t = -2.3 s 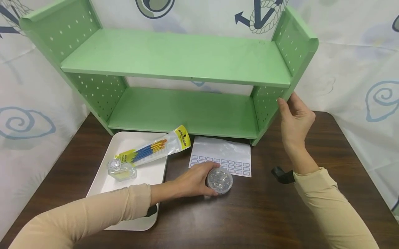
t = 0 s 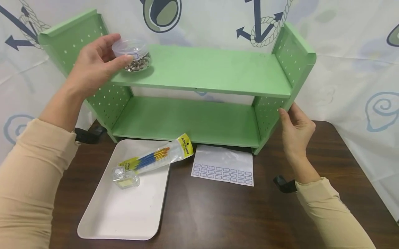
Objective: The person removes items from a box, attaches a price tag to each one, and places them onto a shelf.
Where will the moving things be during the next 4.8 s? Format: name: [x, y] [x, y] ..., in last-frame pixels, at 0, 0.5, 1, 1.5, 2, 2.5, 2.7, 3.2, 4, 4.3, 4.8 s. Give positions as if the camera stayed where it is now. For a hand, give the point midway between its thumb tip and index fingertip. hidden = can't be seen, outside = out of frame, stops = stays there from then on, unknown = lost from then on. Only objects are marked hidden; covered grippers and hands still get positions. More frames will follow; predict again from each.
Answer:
left hand: [122, 49] [120, 51] [119, 49] [119, 50] [118, 50] [116, 50] [116, 51] [117, 51] [109, 49] [98, 64] [97, 115]
right hand: [278, 102] [278, 102] [278, 101] [278, 101] [278, 100] [278, 101] [279, 101] [279, 101] [278, 102] [278, 102] [288, 105]

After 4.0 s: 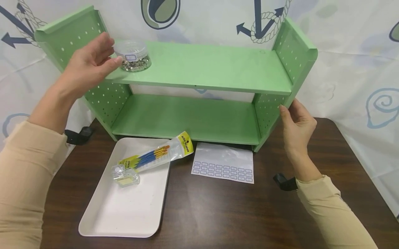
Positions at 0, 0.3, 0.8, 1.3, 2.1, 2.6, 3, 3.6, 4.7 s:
glass perfume bottle: [127, 176] [127, 176] [127, 176] [127, 176] [127, 176] [127, 176] [122, 175] [131, 171] [218, 189]
left hand: [107, 47] [96, 63] [97, 114] [111, 138] [112, 146] stops
right hand: [278, 100] [278, 100] [288, 103] [278, 108] [166, 147] [125, 168] [113, 170] [124, 163] [214, 181]

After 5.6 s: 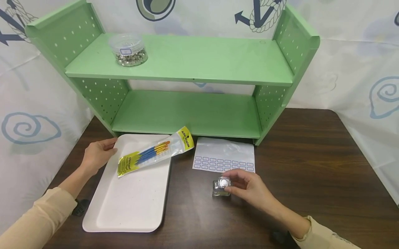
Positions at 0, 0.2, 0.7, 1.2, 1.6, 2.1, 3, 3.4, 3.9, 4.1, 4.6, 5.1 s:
white sheet of price labels: [224, 155] [224, 155] [224, 155] [224, 155] [225, 157] [226, 165] [228, 165] [229, 165] [227, 163] [226, 160] [226, 152] [226, 152]
left hand: [112, 145] [112, 145] [111, 145] [112, 144] [110, 133] [179, 152] [190, 155] [193, 156] [193, 153] [192, 151] [191, 152] [194, 159]
right hand: [218, 183] [221, 180] [250, 155] [249, 153] [248, 153] [249, 154] [249, 154] [250, 154] [252, 153] [252, 151] stops

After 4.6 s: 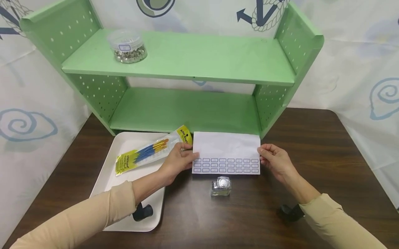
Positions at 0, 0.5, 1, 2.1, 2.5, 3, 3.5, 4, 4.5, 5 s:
small blue-bordered price sticker: [197, 160] [197, 159] [199, 159] [194, 159] [193, 159] [195, 159] [199, 158] [214, 159] [222, 168] [222, 189]
left hand: [190, 151] [193, 159] [196, 160] [189, 160] [188, 160] [190, 160] [195, 160] [207, 160] [212, 169] [213, 189]
right hand: [253, 149] [254, 150] [252, 151] [251, 154] [250, 154] [251, 154] [249, 150] [223, 155] [222, 169] [222, 191]

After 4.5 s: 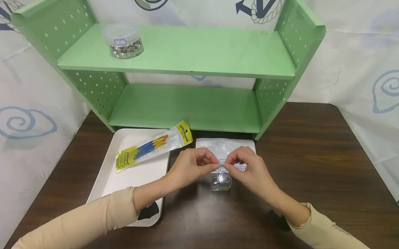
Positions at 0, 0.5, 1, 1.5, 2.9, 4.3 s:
small blue-bordered price sticker: [222, 165] [222, 186] [221, 191] [222, 189] [223, 187] hidden
left hand: [212, 166] [212, 185] [210, 191] [211, 190] [212, 188] [209, 185]
right hand: [222, 166] [221, 188] [220, 191] [222, 189] [219, 181] [219, 181]

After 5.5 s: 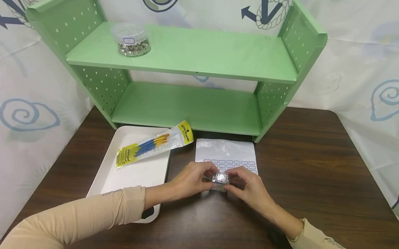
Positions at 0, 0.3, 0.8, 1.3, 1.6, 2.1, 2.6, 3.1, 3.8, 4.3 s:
glass perfume bottle: [220, 182] [220, 183] [220, 182] [220, 182] [220, 182] [220, 183] [222, 176] [215, 134] [202, 56] [197, 39]
small blue-bordered price sticker: hidden hidden hidden hidden hidden hidden hidden [215, 134] [199, 51] [195, 34]
left hand: [211, 180] [211, 180] [210, 180] [210, 181] [211, 181] [212, 182] [213, 174] [205, 130] [186, 48] [183, 29]
right hand: [220, 181] [236, 165] [287, 108] [282, 94] stops

